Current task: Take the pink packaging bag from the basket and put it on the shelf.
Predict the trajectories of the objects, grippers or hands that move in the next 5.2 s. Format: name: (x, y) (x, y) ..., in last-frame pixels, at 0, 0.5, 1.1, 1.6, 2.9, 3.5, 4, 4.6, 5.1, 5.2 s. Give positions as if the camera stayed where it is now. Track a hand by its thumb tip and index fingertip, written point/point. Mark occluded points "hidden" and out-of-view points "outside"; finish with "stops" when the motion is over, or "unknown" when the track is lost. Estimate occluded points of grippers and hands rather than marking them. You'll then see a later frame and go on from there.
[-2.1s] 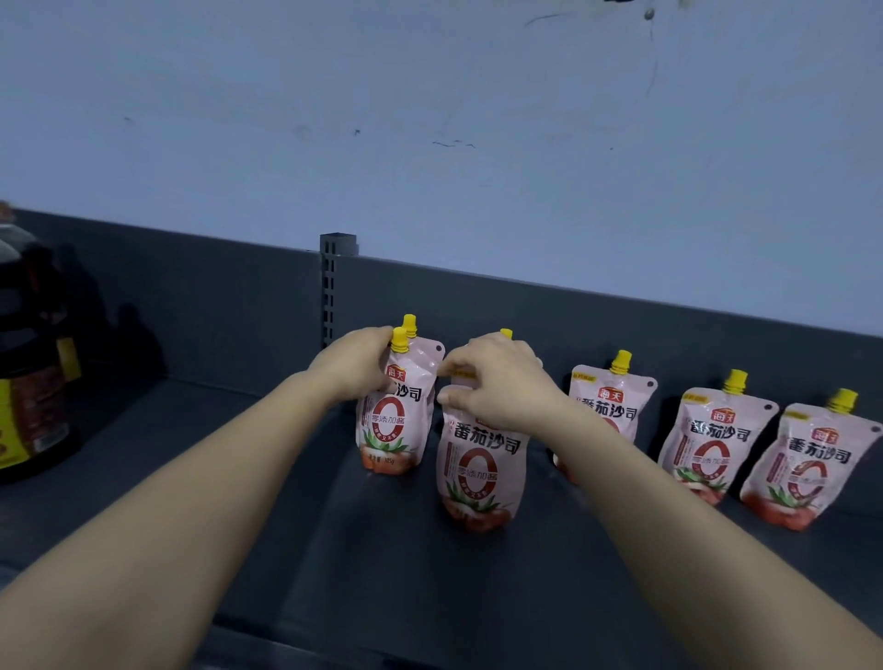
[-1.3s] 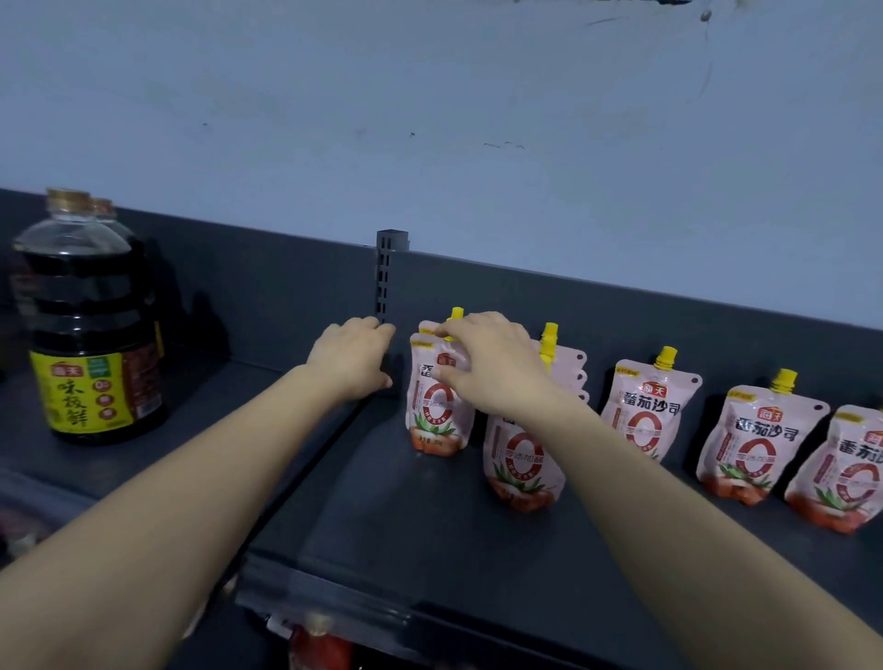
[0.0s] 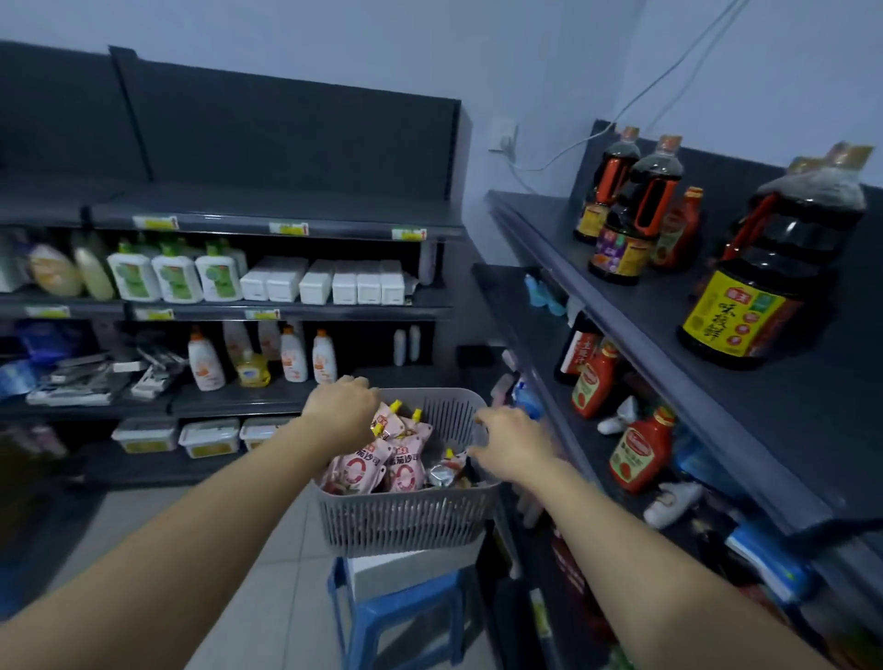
pink ketchup pouch: (357, 470) (357, 470) (366, 462) (364, 469) (602, 389) outside outside outside outside outside
pink ketchup pouch: hidden (402, 478) (404, 515) (403, 512) (669, 437) outside outside outside outside outside
left hand: (373, 426)/(373, 397) (349, 445)/(351, 426) (359, 459)/(348, 429) (372, 452)/(363, 447) (619, 361)/(632, 349) outside outside outside outside outside
right hand: (465, 447)/(476, 423) (427, 449)/(434, 441) (440, 506)/(445, 500) (432, 493)/(432, 494) (717, 392)/(714, 392) outside outside outside outside outside

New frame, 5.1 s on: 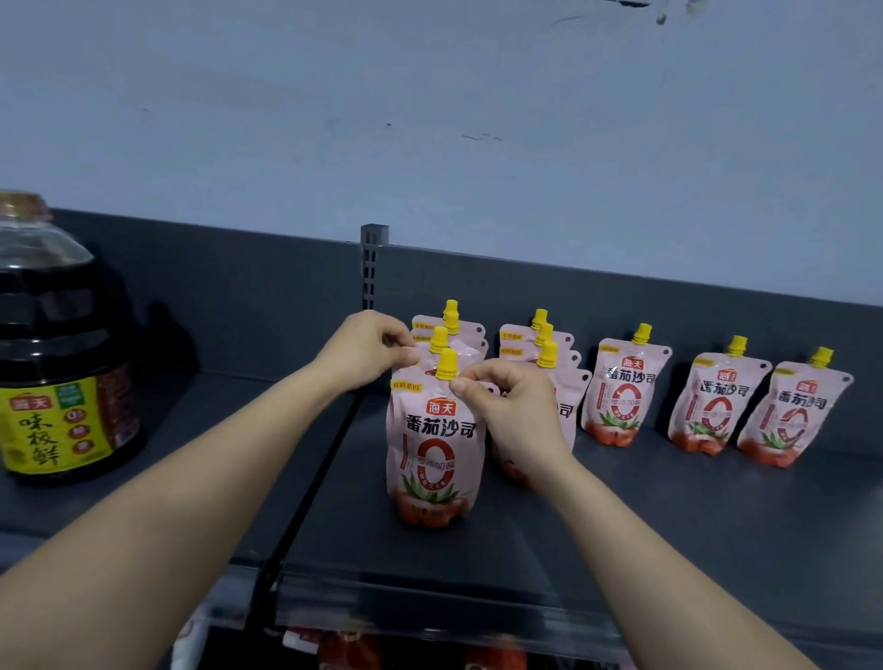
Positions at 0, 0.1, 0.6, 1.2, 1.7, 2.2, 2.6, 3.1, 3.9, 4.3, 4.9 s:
pink ketchup pouch: (425, 362) (425, 359) (427, 359) (452, 376) stops
pink ketchup pouch: (436, 448) (433, 447) (428, 449) (468, 455) stops
left hand: (419, 356)/(417, 356) (418, 354)/(414, 357) (420, 352)/(414, 355) (371, 361)/(373, 336) outside unknown
right hand: (451, 383)/(452, 386) (447, 382)/(450, 385) (445, 387)/(455, 396) (427, 382)/(442, 331) (107, 608)/(94, 505) outside outside outside outside outside outside

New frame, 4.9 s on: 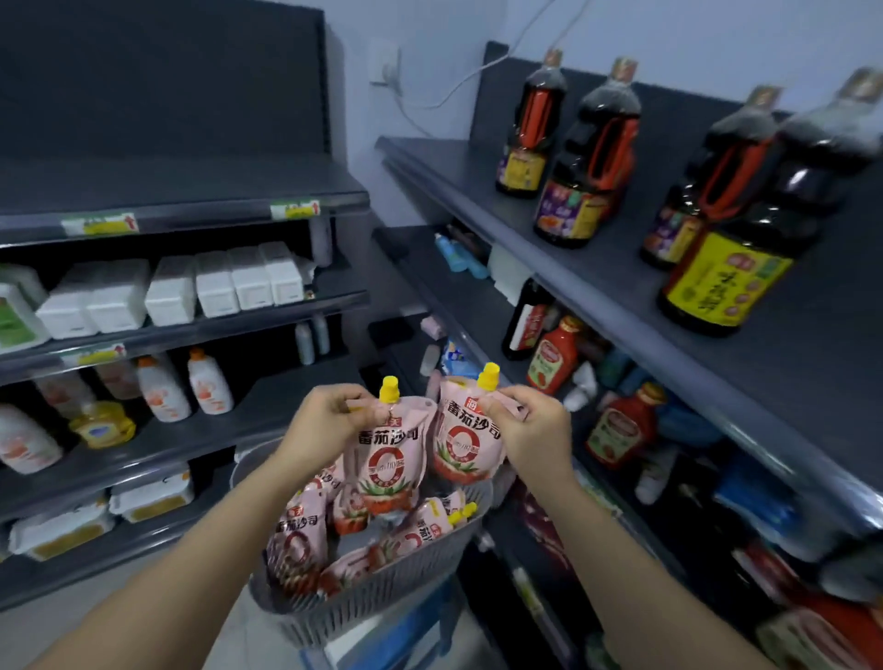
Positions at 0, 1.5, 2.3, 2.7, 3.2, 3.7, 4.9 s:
pink ketchup pouch: (388, 453) outside outside outside outside outside outside
pink ketchup pouch: (466, 434) outside outside outside outside outside outside
left hand: (388, 415)/(382, 421) outside outside outside outside outside outside

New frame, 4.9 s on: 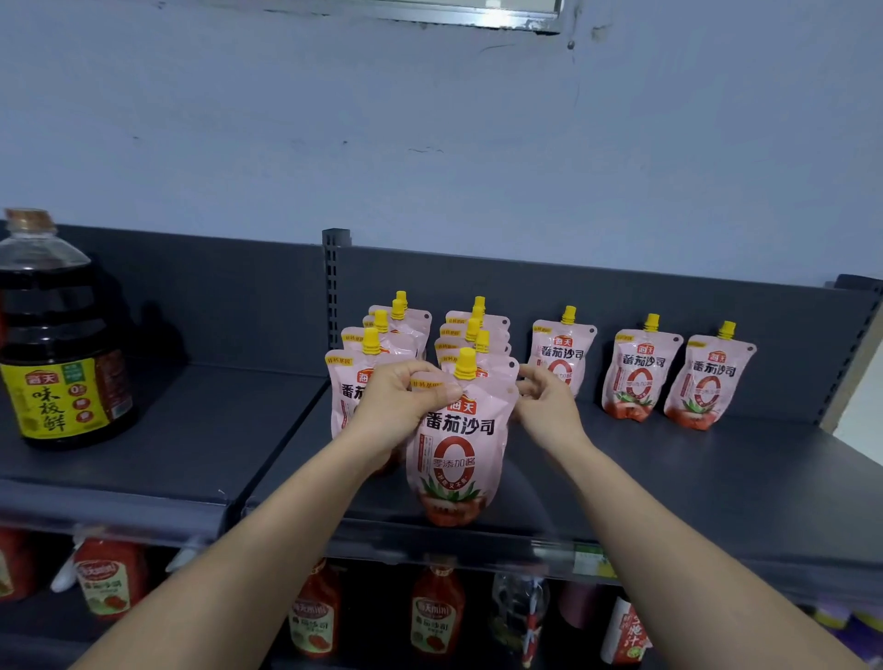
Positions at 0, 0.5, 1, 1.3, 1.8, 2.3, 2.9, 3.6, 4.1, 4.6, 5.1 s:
pink ketchup pouch: (455, 449) (467, 440) (473, 421) (478, 422) (475, 407) stops
pink ketchup pouch: (499, 394) (526, 425) (553, 413) (561, 413) (577, 410) (592, 395) (583, 385) (593, 367) (617, 348) stops
left hand: (459, 391)/(460, 386) (471, 380)/(475, 380) (462, 366)/(475, 361) (466, 364)/(473, 343) (536, 367)/(556, 333) (554, 367)/(557, 342) (547, 355)/(550, 335) (565, 356)/(563, 325) (612, 383)/(599, 325) (620, 380)/(603, 331) (605, 393)/(596, 365)
right hand: (498, 388)/(503, 373) (546, 389)/(549, 398) (578, 378)/(580, 377) (583, 377)/(586, 377) (595, 375)/(597, 373) (602, 365)/(605, 365) (588, 363)/(594, 356) (593, 361)/(589, 362) (617, 331)/(612, 340) (613, 338)/(606, 348) (614, 333)/(606, 340)

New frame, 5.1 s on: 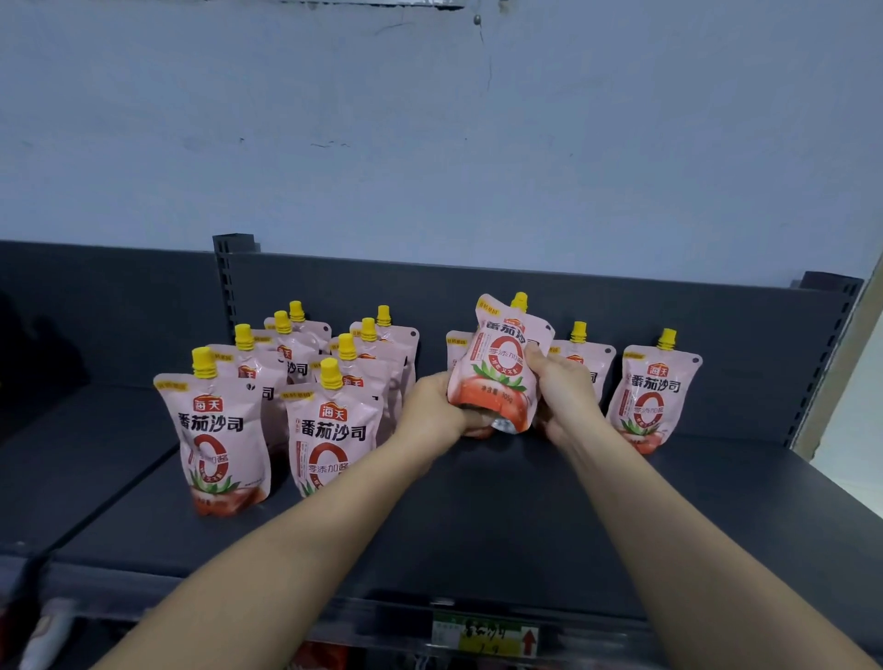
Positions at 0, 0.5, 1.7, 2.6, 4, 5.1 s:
pink ketchup pouch: (499, 367) (507, 358) (473, 409) (479, 379) stops
left hand: (496, 420)/(489, 386) (492, 419)/(492, 391) (470, 423)/(459, 384) (428, 336)/(425, 292) unknown
right hand: (521, 347)/(513, 355) (530, 340)/(518, 346) (491, 406)/(492, 425) (468, 313)/(488, 276) outside outside

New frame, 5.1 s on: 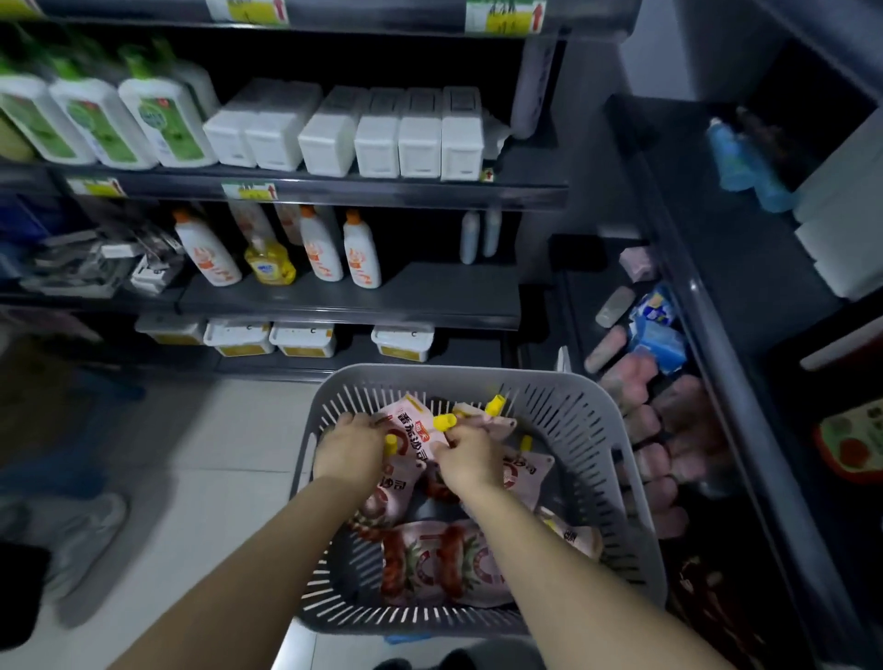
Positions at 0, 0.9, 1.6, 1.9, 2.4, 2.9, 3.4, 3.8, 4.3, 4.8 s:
pink ketchup pouch: (385, 490) outside hidden hidden hidden hidden hidden hidden hidden hidden
pink ketchup pouch: (418, 432) outside hidden hidden hidden hidden hidden hidden hidden hidden
left hand: (367, 446)/(382, 423) outside unknown

